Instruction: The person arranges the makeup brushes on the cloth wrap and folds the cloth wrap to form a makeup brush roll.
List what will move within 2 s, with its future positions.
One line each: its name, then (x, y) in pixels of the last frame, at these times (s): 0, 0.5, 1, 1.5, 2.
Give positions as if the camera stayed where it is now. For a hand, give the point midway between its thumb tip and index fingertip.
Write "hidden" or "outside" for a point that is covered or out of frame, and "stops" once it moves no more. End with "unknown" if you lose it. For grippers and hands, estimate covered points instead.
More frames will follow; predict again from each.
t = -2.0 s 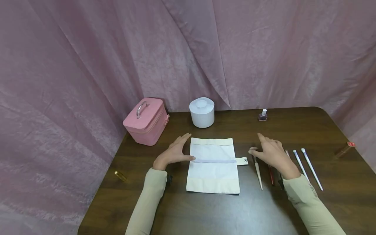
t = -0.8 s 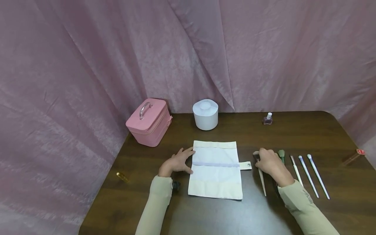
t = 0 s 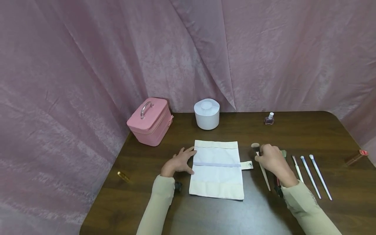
cream-handled makeup brush: (263, 167) (254, 155) (245, 145) (236, 138) (224, 135)
right hand: (256, 158) (250, 143) (243, 134) (235, 129) (224, 126)

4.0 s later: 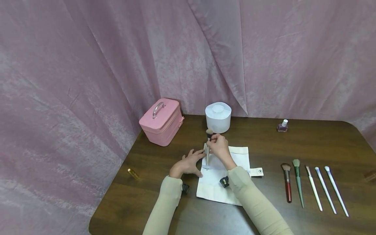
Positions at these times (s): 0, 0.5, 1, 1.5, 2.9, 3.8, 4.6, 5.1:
cream-handled makeup brush: (208, 150) (208, 155) (208, 159) (208, 164) (207, 169) stops
right hand: (207, 140) (207, 146) (207, 151) (207, 155) (208, 161) (209, 162) (224, 148) (243, 149)

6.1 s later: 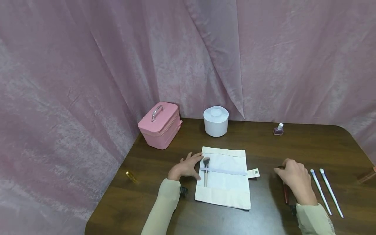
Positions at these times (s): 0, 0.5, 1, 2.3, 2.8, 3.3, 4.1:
red-handled makeup brush: (285, 185) (284, 185) (286, 186) (266, 158) (251, 149) (233, 144) (221, 150)
right hand: (277, 168) (281, 174) (281, 175) (263, 152) (249, 143) (232, 138) (220, 144)

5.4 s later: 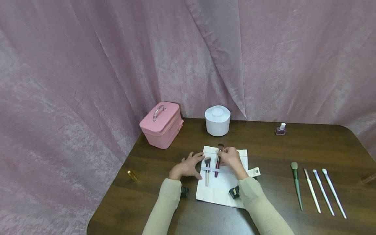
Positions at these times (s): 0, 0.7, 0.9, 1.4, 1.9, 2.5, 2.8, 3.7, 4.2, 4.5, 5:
red-handled makeup brush: (219, 161) (218, 166) (217, 168) (216, 171) (216, 173) stops
right hand: (218, 154) (218, 159) (218, 160) (217, 162) (217, 165) (216, 167) (219, 164) (238, 149) (257, 152) (271, 157) (290, 168)

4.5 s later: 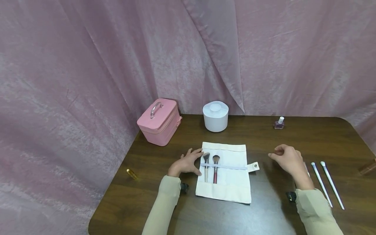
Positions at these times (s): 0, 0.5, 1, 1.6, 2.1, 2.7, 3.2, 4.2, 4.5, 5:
green makeup brush: (296, 178) (296, 178) (297, 179) (294, 176) (284, 166) (272, 153) (259, 141) (236, 139) (231, 143) (228, 146)
right hand: (270, 152) (289, 162) (293, 168) (289, 165) (279, 154) (266, 142) (256, 133) (235, 133) (230, 135) (227, 138)

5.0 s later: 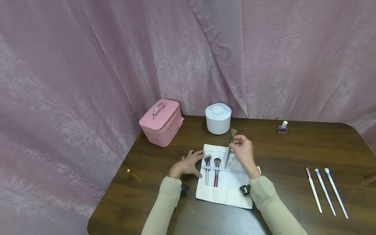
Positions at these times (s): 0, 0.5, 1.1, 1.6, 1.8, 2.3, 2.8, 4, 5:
green makeup brush: (230, 149) (230, 152) (227, 159) (226, 162) (226, 163) (226, 167) (225, 170) stops
right hand: (229, 141) (230, 144) (226, 149) (224, 151) (224, 152) (224, 157) (224, 162) (226, 165) (246, 147)

